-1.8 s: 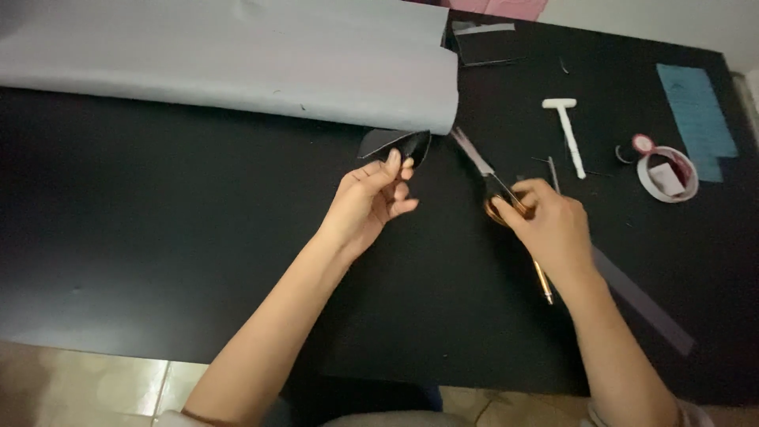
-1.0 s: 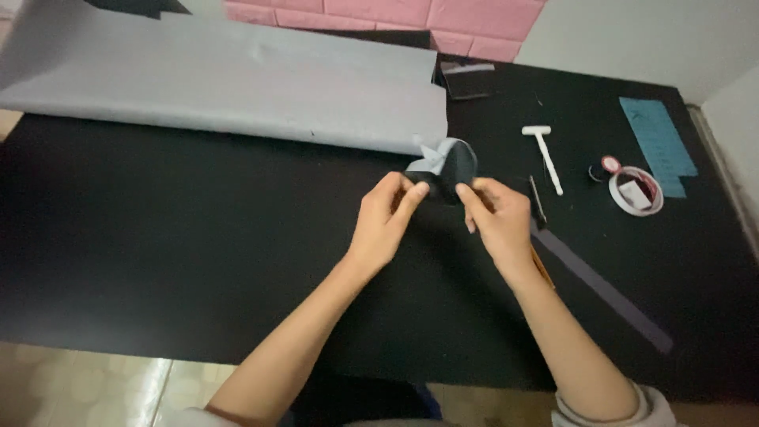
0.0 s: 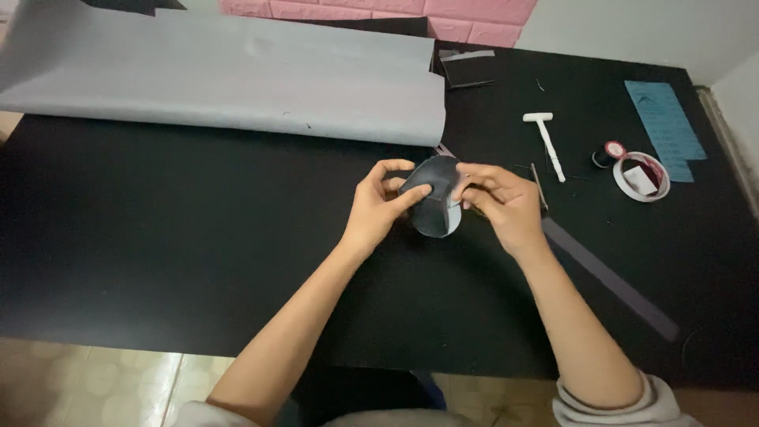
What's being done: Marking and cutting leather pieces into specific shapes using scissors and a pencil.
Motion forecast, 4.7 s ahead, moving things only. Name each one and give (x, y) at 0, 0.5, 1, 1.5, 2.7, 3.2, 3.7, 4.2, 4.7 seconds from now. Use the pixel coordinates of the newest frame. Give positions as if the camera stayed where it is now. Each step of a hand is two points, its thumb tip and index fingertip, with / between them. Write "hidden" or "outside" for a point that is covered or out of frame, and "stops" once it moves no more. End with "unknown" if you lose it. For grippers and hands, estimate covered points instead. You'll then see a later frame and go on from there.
black leather bow piece: (434, 196) (439, 199) (443, 198) (443, 201) (453, 203) stops
left hand: (429, 191)/(414, 167) (420, 181)/(430, 161) (421, 187)/(437, 170) (442, 199)/(446, 164) (436, 186)/(440, 179) (439, 191)/(442, 183) stops
right hand: (459, 192)/(459, 168) (436, 198)/(430, 200) (444, 203)/(461, 181) (443, 201)/(460, 182) (440, 202)/(444, 188) (441, 205)/(445, 191) (440, 211)/(443, 195) (438, 211)/(445, 199) (442, 205)/(444, 192)

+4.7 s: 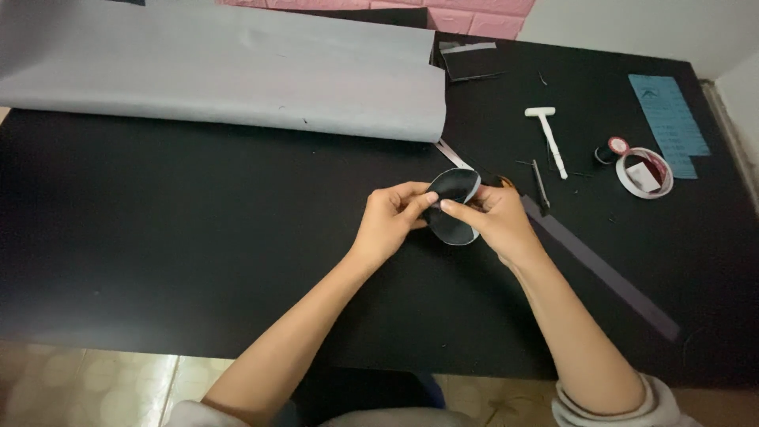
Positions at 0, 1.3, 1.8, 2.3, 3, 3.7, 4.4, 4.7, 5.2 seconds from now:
black leather bow piece: (453, 206) (441, 216) (447, 209) (448, 200) (438, 197) (437, 207) (439, 213) (428, 194) (430, 188)
left hand: (439, 196)/(441, 187) (439, 194)/(438, 183) (438, 200)/(435, 179) (433, 194)/(423, 153) (425, 175)/(430, 186) (436, 188)/(433, 191) (447, 203)/(439, 211) (430, 191)/(422, 195) (431, 187)/(425, 193)
right hand: (442, 205)/(444, 191) (445, 209)/(439, 221) (456, 194)/(455, 202) (458, 187)/(459, 174) (461, 191)/(454, 183) (453, 195)/(450, 190) (450, 196)/(450, 191) (487, 165)/(474, 163) (453, 191)/(452, 194)

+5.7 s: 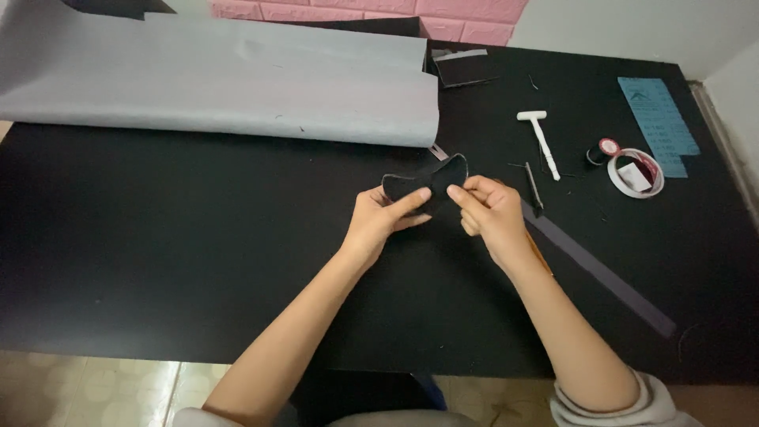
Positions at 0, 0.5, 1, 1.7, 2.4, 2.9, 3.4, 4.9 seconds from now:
black leather bow piece: (427, 186) (430, 185) (426, 202) (426, 189) (410, 184) (421, 198) (429, 206) (438, 194)
left hand: (430, 194)/(425, 192) (426, 186)/(422, 182) (420, 196)/(418, 186) (408, 181)/(404, 173) (391, 170)/(389, 168) (399, 163)/(404, 174) (421, 191)/(416, 180) (422, 195)/(426, 189)
right hand: (452, 191)/(456, 196) (454, 189)/(456, 197) (488, 166)/(463, 185) (478, 172)/(465, 168) (462, 181)/(462, 161) (455, 187)/(455, 179) stops

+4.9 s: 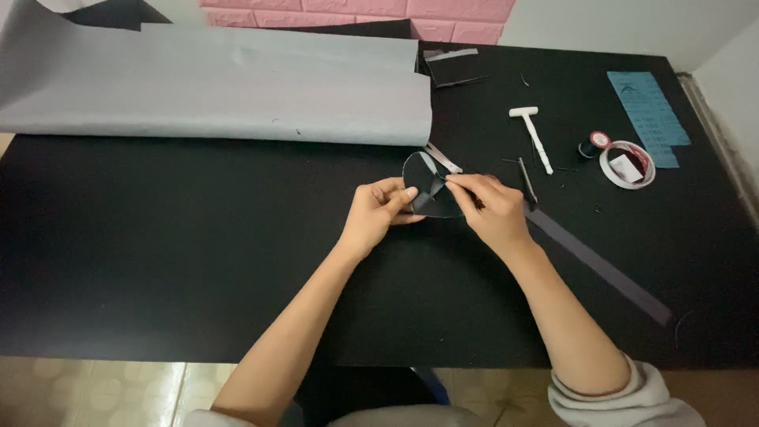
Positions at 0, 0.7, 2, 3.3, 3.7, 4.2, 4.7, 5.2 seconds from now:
black leather bow piece: (434, 190) (426, 182) (432, 186) (432, 187) (432, 188) (415, 178) (421, 189) (435, 216)
left hand: (418, 191)/(422, 185) (410, 186)/(414, 182) (429, 212)/(432, 190) (428, 214)/(432, 196) (432, 215)/(435, 200) (411, 177)/(414, 181) (422, 197)/(420, 192) (440, 218)/(442, 217)
right hand: (450, 182)/(445, 177) (453, 177)/(460, 164) (445, 182)/(451, 188) (438, 190)/(446, 190) (437, 190)/(444, 191) (453, 182)/(456, 157) (426, 202)/(431, 200) (441, 198)/(443, 177)

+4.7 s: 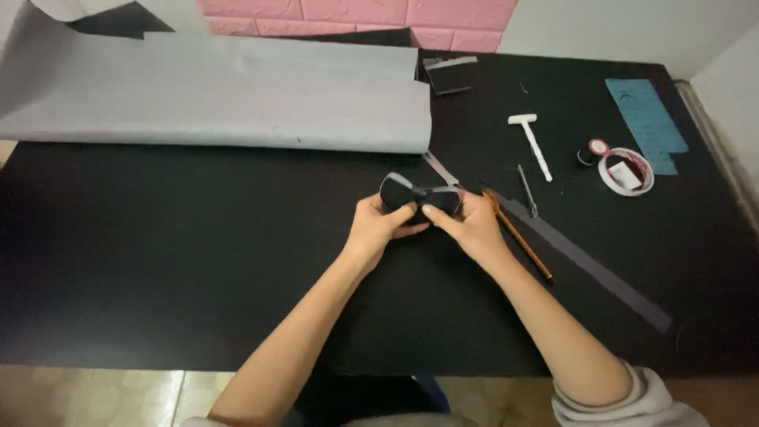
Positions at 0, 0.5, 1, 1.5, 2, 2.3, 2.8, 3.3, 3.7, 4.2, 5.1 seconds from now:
black leather bow piece: (420, 197) (434, 224) (421, 217) (418, 215) (418, 214) (417, 212) (418, 213) (419, 213) (420, 212) (423, 210) (428, 213)
left hand: (421, 205)/(419, 199) (439, 226)/(441, 225) (426, 213)/(425, 208) (430, 211)/(425, 203) (429, 214)/(422, 207) (430, 211)/(423, 205) (433, 208)/(425, 196) (433, 205)/(428, 202) (435, 207)/(430, 203) (430, 202)/(429, 197) (437, 209)/(430, 196)
right hand: (426, 209)/(430, 207) (440, 206)/(442, 184) (438, 205)/(435, 186) (439, 204)/(433, 196) (441, 202)/(434, 192) (439, 204)/(433, 192) (438, 204)/(432, 185) (437, 201)/(438, 184) (436, 200)/(438, 183) (439, 200)/(441, 182) (436, 203)/(432, 204)

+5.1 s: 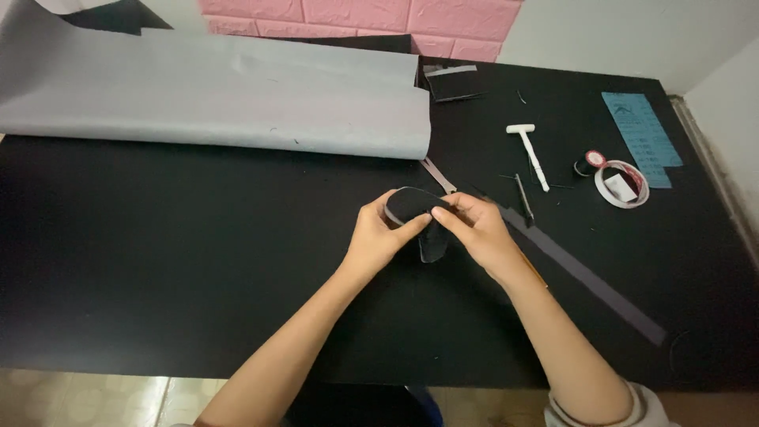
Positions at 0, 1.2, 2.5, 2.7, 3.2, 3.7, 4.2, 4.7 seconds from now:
black leather bow piece: (425, 221) (412, 212) (419, 225) (424, 216) (429, 214) (429, 214) (425, 216) (422, 217)
left hand: (434, 217)/(426, 203) (424, 208)/(422, 208) (437, 219)/(435, 217) (422, 217)/(419, 225) (424, 218)/(422, 218) (423, 215)/(424, 204) (416, 192)/(415, 184) (423, 202)/(419, 195)
right hand: (432, 211)/(428, 212) (439, 211)/(436, 218) (437, 207)/(436, 206) (443, 203)/(442, 201) (441, 212)/(443, 215) (432, 203)/(433, 198) (443, 209)/(444, 204) (438, 213)/(437, 210)

